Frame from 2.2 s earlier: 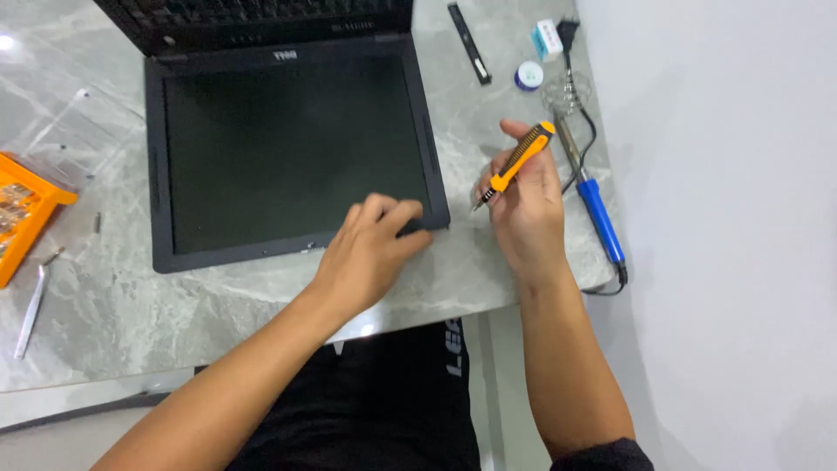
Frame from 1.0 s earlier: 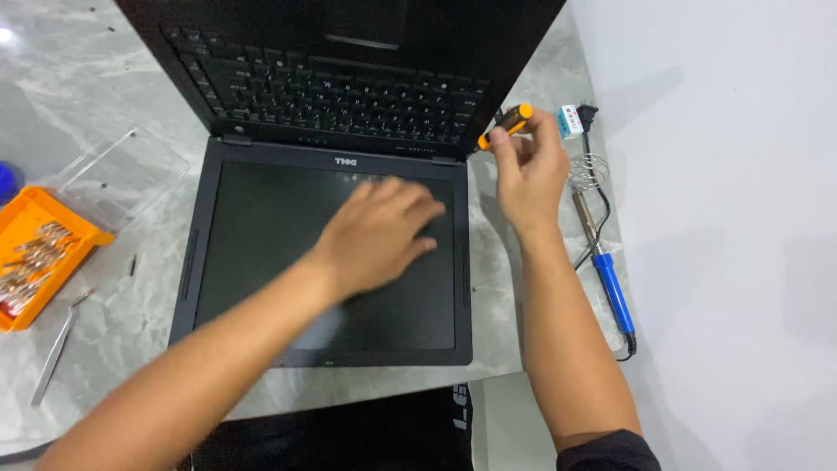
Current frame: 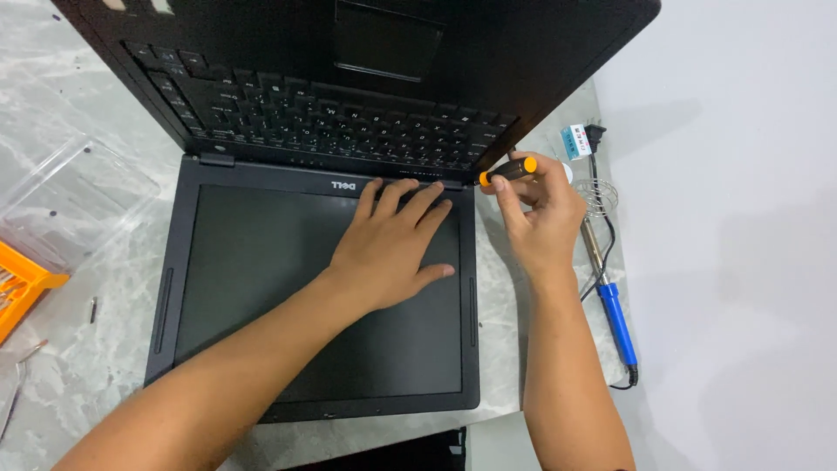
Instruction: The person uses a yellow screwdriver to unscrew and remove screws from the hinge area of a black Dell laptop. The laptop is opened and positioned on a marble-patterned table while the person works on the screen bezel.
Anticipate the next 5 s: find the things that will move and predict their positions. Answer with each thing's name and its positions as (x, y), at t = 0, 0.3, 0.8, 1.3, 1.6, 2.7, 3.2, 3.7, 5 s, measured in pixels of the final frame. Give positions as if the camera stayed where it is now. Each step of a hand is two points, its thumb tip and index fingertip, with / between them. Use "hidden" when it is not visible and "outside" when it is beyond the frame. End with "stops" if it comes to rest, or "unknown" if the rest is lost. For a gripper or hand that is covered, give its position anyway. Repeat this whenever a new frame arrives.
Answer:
right hand: (497, 177)/(514, 156) (501, 181)/(518, 156) (498, 175)/(517, 159) (499, 172)/(520, 152) (489, 174)/(524, 157) (505, 161)/(513, 153) (497, 157)/(521, 153) (505, 169)/(510, 154) (515, 164)/(524, 157)

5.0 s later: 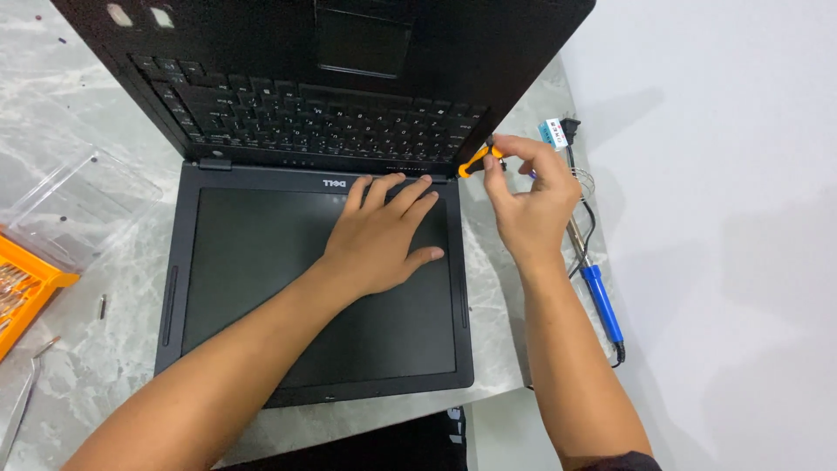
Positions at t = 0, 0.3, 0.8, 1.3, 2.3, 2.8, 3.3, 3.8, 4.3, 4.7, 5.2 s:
right hand: (489, 151)/(496, 143) (476, 153)/(493, 146) (486, 150)/(487, 135) (471, 156)/(487, 149) (487, 154)/(503, 140) (480, 160)/(502, 144) (484, 147)/(488, 133) (475, 156)/(517, 144) (464, 160)/(509, 146) (474, 155)/(516, 145) (476, 155)/(517, 145)

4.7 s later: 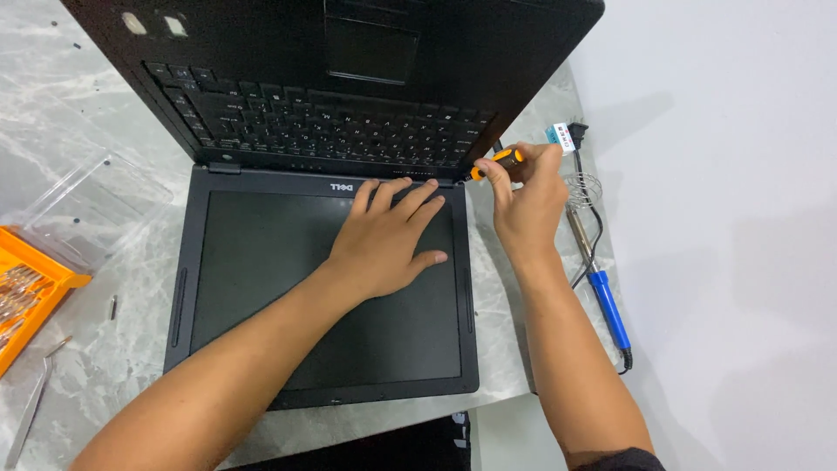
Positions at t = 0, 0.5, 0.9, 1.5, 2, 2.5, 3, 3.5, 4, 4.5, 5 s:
right hand: (480, 160)/(523, 150) (483, 160)/(524, 150) (480, 159)/(521, 150) (472, 163)/(503, 154) (497, 153)/(506, 146) (490, 153)/(493, 144) (495, 163)/(513, 144) (482, 161)/(499, 145) (495, 159)/(500, 147) (494, 158)/(501, 148) (491, 157)/(494, 144)

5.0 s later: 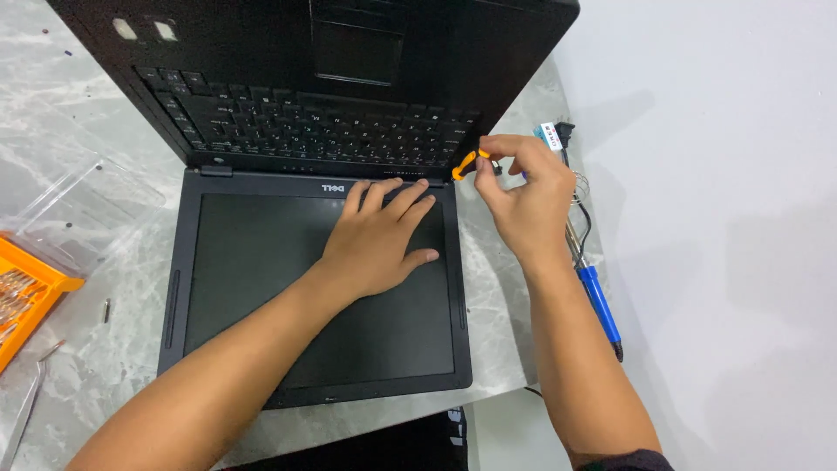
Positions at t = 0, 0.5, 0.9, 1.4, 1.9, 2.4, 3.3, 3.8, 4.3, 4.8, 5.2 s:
right hand: (477, 156)/(480, 142) (480, 155)/(482, 144) (484, 153)/(483, 143) (479, 155)/(480, 145) (478, 150)/(485, 147) (486, 154)/(485, 141) (478, 155)/(485, 142) (456, 163)/(473, 147) (463, 160)/(477, 145) (476, 168)/(482, 143) (485, 171)/(483, 148)

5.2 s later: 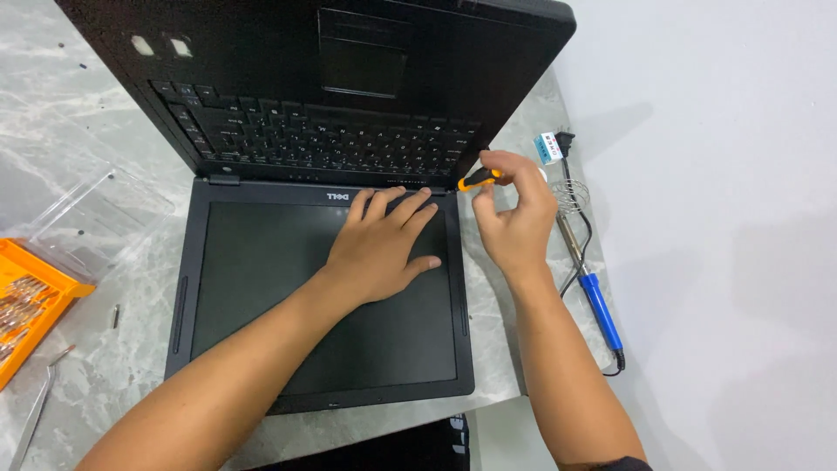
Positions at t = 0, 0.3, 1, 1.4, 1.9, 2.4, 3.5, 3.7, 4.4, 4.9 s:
yellow and black screwdriver: (477, 179) (473, 174) (512, 171) (466, 194) (456, 195) (460, 195) (455, 192) (463, 197) stops
right hand: (485, 180)/(484, 158) (471, 174)/(479, 151) (522, 176)/(535, 150) (449, 195)/(460, 194) (449, 199)/(454, 193) (450, 197)/(453, 193) (449, 196)/(455, 193) (454, 199)/(457, 193) (448, 192)/(457, 196) (447, 192)/(457, 193)

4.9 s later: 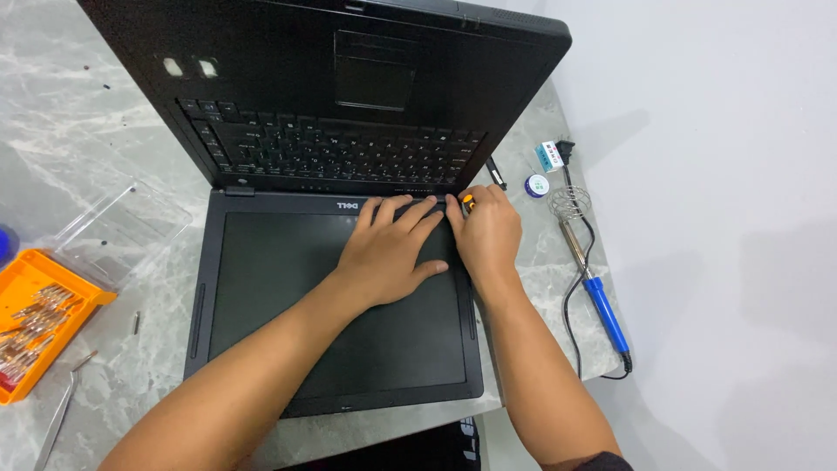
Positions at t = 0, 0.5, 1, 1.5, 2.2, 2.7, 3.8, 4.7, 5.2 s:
yellow and black screwdriver: (468, 201) (502, 196) (475, 221) (343, 220) (105, 241) (519, 58) (211, 250) (200, 240) (204, 236)
black Dell laptop: (348, 199) (347, 200) (356, 195) (319, 211) (301, 216) (322, 212) (338, 232) (315, 236) (318, 232)
left hand: (441, 265)/(438, 216) (441, 270)/(438, 218) (399, 267)/(380, 224) (328, 293)/(300, 233) (269, 296)/(272, 265) (295, 273)/(262, 235) (254, 326)/(239, 279) (245, 326)/(230, 283) (248, 326)/(231, 282)
right hand: (453, 200)/(464, 201) (482, 185)/(482, 185) (453, 227)/(453, 227) (318, 241)/(328, 233) (85, 273)/(97, 264) (465, 38)/(474, 6) (221, 248)/(208, 214) (210, 233)/(199, 210) (214, 228)/(203, 204)

